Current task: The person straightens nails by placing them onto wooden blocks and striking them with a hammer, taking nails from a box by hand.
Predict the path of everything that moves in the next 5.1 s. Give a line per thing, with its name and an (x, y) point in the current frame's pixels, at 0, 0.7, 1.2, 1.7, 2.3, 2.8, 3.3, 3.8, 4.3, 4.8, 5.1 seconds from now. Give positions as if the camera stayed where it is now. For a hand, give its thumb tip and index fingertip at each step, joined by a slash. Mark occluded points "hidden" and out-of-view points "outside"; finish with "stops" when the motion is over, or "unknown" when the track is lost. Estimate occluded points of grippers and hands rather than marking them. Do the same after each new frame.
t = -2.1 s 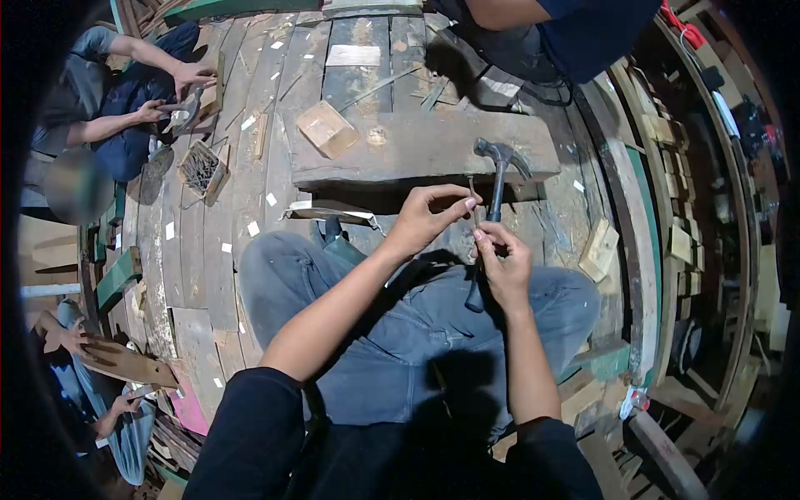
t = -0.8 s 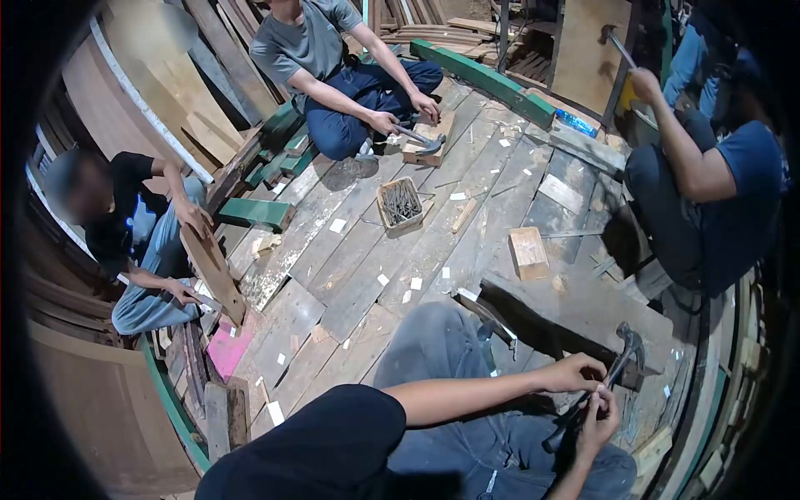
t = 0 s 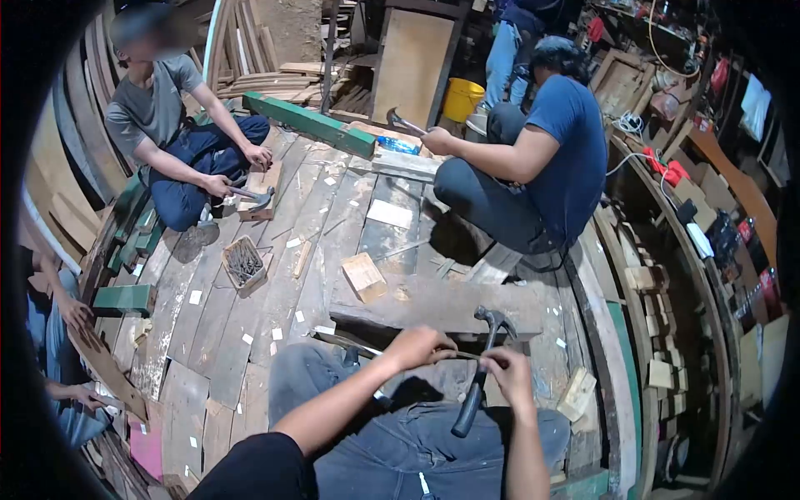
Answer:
claw hammer: (484, 362) (484, 362) (480, 355) (488, 351) (488, 333) (488, 346) (489, 344) (472, 353) (499, 356) (490, 352) (485, 350)
long rusty nail: (468, 355) (453, 317) (452, 315) (446, 311) (443, 312) (445, 313) (447, 314) (443, 314) (447, 314) stops
left hand: (451, 356)/(452, 349) (438, 317)/(438, 307) (436, 316)/(434, 310) (434, 313)/(431, 306) (431, 314)/(430, 308) (432, 313)/(431, 306) (433, 315)/(431, 308) (434, 315)/(433, 308) (434, 315)/(432, 309) (433, 320)/(433, 314) (432, 322)/(433, 314)
right hand: (484, 361)/(485, 356) (471, 321)/(474, 316) (484, 323)/(496, 314) (469, 370)/(486, 356) (476, 362)/(489, 333) (475, 379)/(488, 353) (474, 375)/(485, 348) (467, 383)/(474, 356) (486, 375)/(500, 358) (478, 374)/(492, 354) (474, 376)/(484, 354)

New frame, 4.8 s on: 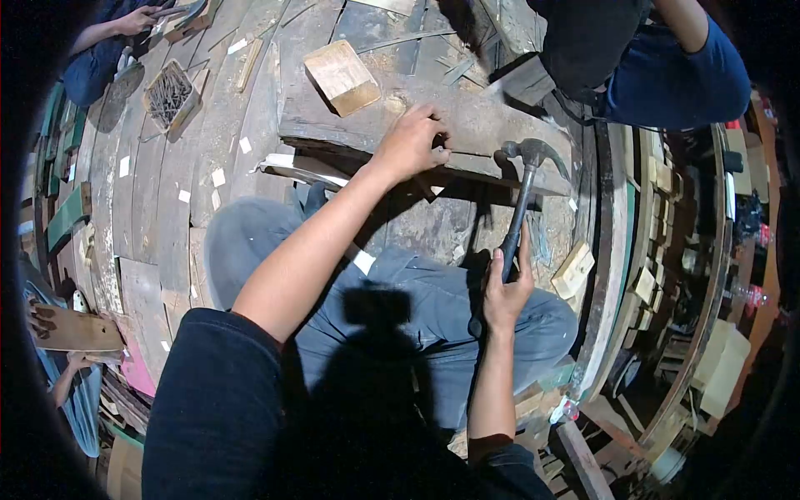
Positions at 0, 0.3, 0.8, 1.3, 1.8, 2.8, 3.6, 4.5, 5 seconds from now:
claw hammer: (518, 219) (513, 215) (486, 215) (519, 218) (525, 235) (533, 222) (506, 214) (512, 217) (498, 220)
right hand: (500, 252)/(524, 226) (495, 255)/(516, 227) (478, 272)/(492, 231) (499, 266)/(523, 233) (515, 249)/(527, 234) (505, 258)/(533, 234) (486, 264)/(511, 231) (491, 256)/(514, 231) (487, 263)/(506, 230)

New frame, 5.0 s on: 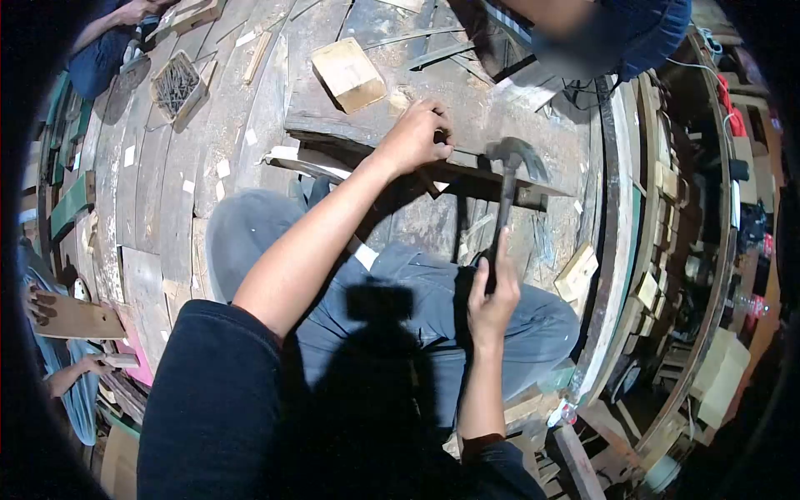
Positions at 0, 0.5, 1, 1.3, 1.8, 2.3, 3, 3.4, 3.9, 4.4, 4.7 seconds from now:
claw hammer: (502, 219) (527, 224) (510, 216) (521, 209) (502, 203) (521, 235) (519, 235) (515, 244) (517, 238) stops
left hand: (446, 149)/(446, 140) (447, 143)/(444, 131) (447, 135)/(444, 126) (447, 133)/(445, 122) (449, 134)/(447, 123) (455, 129)/(453, 120) (460, 90)/(477, 96) (359, 65)/(366, 74) (169, 96)/(170, 91) (209, 61)/(208, 56) (223, 72)/(217, 67)
right hand: (490, 262)/(511, 229) (499, 265)/(528, 240) (491, 258)/(519, 232) (491, 256)/(521, 227) (482, 256)/(498, 224) (501, 247)/(528, 228) (497, 247)/(525, 229) (501, 251)/(527, 232) (499, 249)/(525, 231) stops

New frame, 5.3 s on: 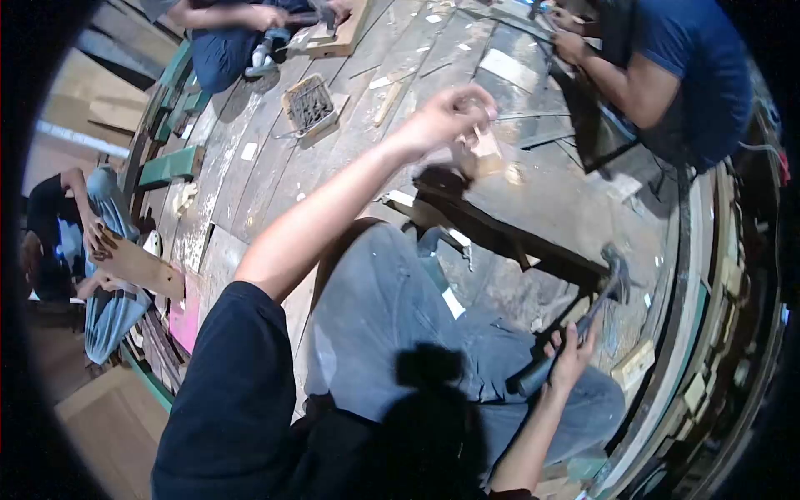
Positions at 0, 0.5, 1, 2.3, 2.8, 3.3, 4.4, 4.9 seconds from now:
claw hammer: (590, 315) (590, 327) (587, 326) (563, 272) (583, 274) (578, 285) (579, 266) (553, 263)
long rusty nail: hidden (551, 199) (557, 222) (546, 211) (547, 210) (550, 215) (549, 207) (538, 205)
left hand: (490, 118)/(491, 118) (532, 209)/(537, 190) (534, 212)/(535, 204) (527, 204)/(531, 193) (526, 204)/(529, 193) (530, 207)/(532, 195) (528, 197)/(528, 188) (529, 199)/(527, 188)
right hand: (572, 324)/(595, 310) (573, 332)/(597, 316) (571, 331)/(596, 315) (550, 306)/(576, 275) (566, 311)/(592, 278) (559, 322)/(585, 293) (551, 302)/(582, 272) (534, 301)/(558, 268)

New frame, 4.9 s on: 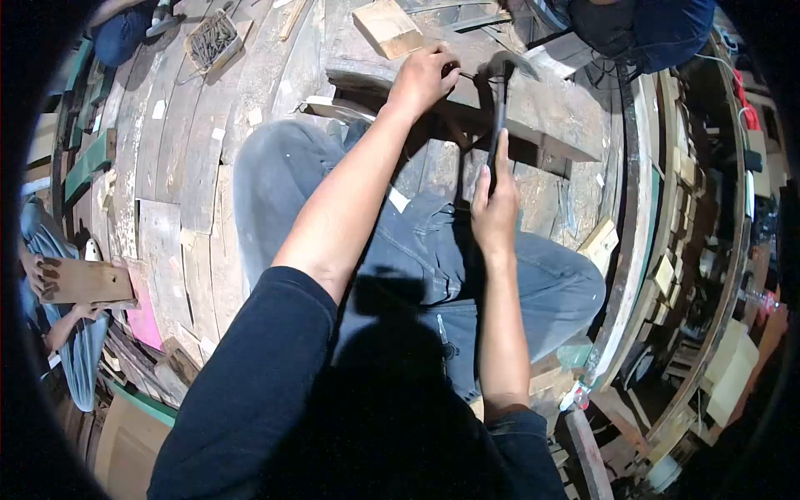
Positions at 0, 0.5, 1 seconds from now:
claw hammer: (498, 125) (532, 145) (555, 125)
long rusty nail: (470, 76) (488, 83) (487, 88)
right hand: (485, 168)/(505, 129) (514, 175)/(538, 148) (524, 175)/(555, 136)

